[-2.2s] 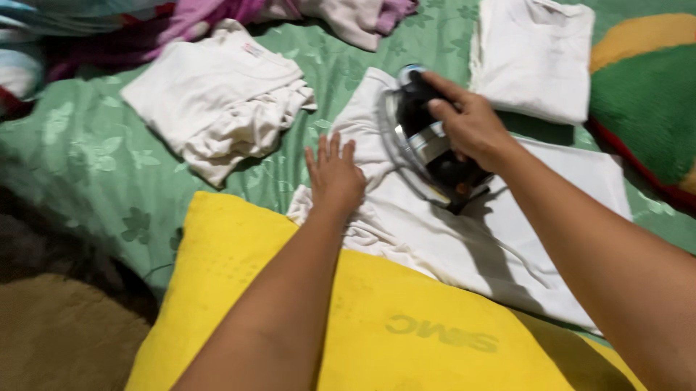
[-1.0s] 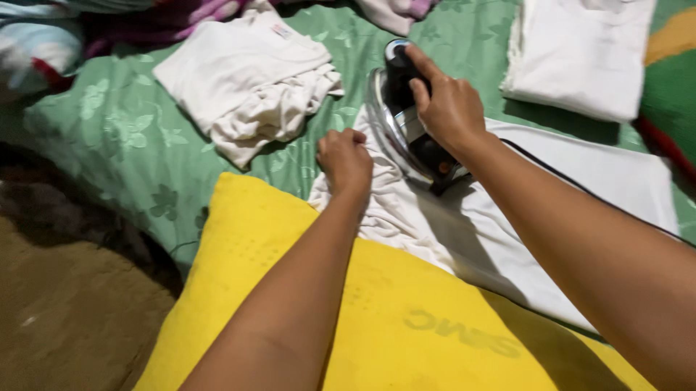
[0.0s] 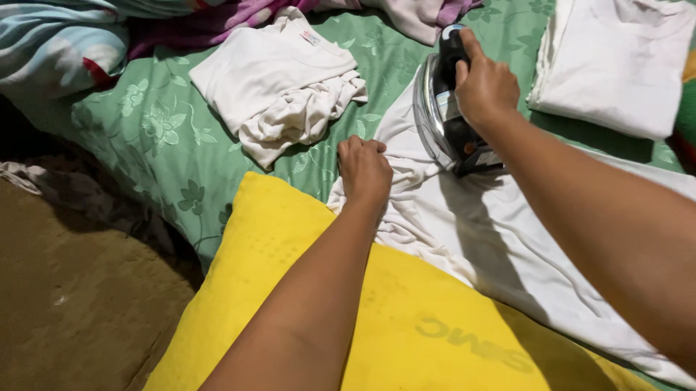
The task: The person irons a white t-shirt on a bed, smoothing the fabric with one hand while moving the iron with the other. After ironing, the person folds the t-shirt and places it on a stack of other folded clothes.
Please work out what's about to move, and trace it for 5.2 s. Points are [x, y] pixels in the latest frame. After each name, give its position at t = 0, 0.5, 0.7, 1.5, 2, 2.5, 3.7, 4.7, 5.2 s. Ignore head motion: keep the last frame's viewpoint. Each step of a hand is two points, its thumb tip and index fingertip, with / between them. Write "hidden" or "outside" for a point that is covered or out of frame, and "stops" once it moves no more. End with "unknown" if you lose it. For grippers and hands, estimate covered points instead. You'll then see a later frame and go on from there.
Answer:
black and chrome iron: [450, 109] [471, 132] [477, 117] [437, 143] [485, 162] [479, 127] outside outside outside
left hand: [379, 154]/[383, 148] [374, 156]/[380, 150] [380, 143]/[376, 144] [385, 160]/[378, 148] [386, 168]/[382, 133] [400, 179]/[410, 141] [633, 225]/[627, 184] [639, 239]/[636, 197] [540, 236]/[531, 189]
right hand: [458, 67]/[467, 28] [484, 93]/[497, 56] [486, 75]/[496, 39] [430, 108]/[449, 96] [493, 120]/[518, 115] [482, 86]/[508, 77] outside outside outside

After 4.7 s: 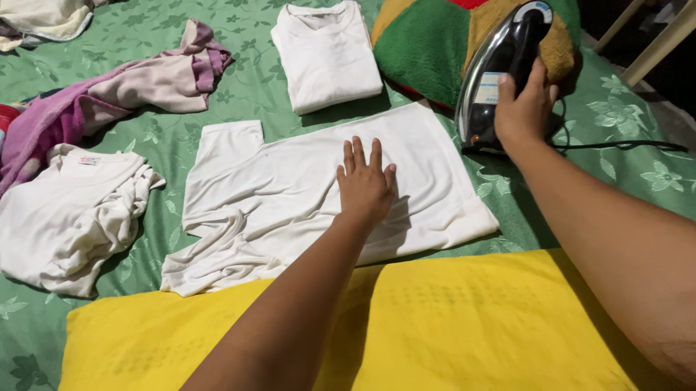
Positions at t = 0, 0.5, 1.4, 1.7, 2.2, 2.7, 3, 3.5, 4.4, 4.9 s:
black and chrome iron: [500, 80] [518, 85] stops
white t-shirt: [326, 195] [326, 195] [328, 198] [336, 211] [329, 229] [321, 168] [319, 112] [326, 129] [327, 158] [329, 172]
left hand: [392, 167]/[375, 140] [337, 204]/[314, 174] [257, 212]/[244, 213] [264, 252]/[214, 199] [262, 301]/[262, 260] [256, 185]/[248, 173] [265, 137]/[238, 119] [242, 161]/[229, 151] [221, 218]/[221, 208] [225, 226]/[216, 225]
right hand: [503, 80]/[542, 51] [429, 158]/[429, 134] [402, 172]/[405, 166] [398, 228]/[401, 170] [406, 273]/[397, 229] [378, 171]/[373, 154] [385, 124]/[391, 93] [418, 124]/[420, 107] [458, 176]/[451, 172] [450, 209]/[448, 200]

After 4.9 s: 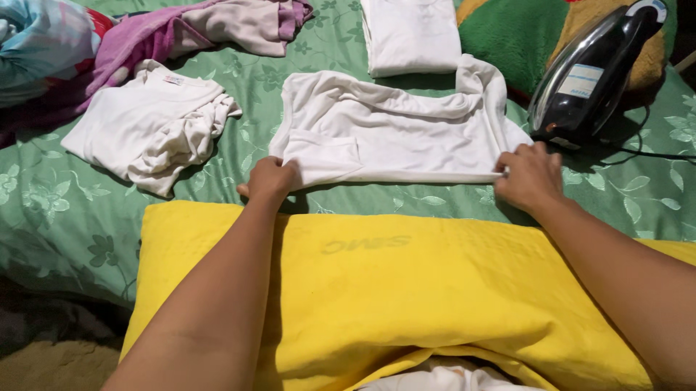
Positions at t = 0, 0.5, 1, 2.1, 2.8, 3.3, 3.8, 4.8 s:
white t-shirt: [394, 133] [398, 143] [401, 149] [409, 168] [400, 156] [402, 150] [382, 119] [382, 119]
left hand: [292, 166]/[281, 166] [284, 189]/[292, 194] [302, 171]/[304, 166] [321, 152]/[308, 145] [284, 124]/[272, 114] [299, 96]/[295, 106] [331, 119]/[318, 107] [332, 209]/[324, 167]
right hand: [503, 182]/[501, 173] [472, 181]/[476, 189] [496, 171]/[495, 162] [473, 142]/[483, 134] [480, 100]/[484, 99] [468, 78]/[475, 76] [444, 99]/[466, 59] [423, 172]/[409, 150]

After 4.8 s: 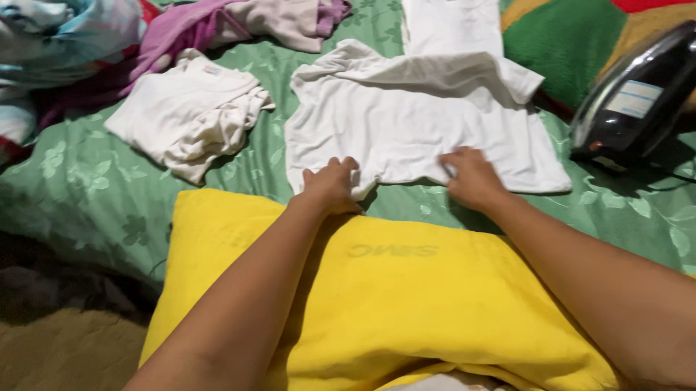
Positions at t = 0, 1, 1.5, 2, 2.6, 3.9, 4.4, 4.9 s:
black and chrome iron: [636, 96] [636, 96] [636, 96] [636, 96] [630, 102] [418, 145] [388, 130] [383, 135]
white t-shirt: [413, 125] [412, 127] [373, 96] stops
left hand: [360, 212]/[354, 170] [300, 170]/[303, 163] [407, 195]/[384, 160] [468, 171]/[453, 137] [439, 164]/[423, 136] [341, 181]/[294, 148] [358, 177]/[312, 146] [314, 158]/[298, 142]
right hand: [454, 183]/[441, 159] [467, 178]/[466, 156] [565, 186]/[566, 177] [608, 141]/[631, 140] [628, 106]/[653, 99] [415, 126]/[405, 93] [379, 110]/[370, 78] [378, 115]/[372, 86]

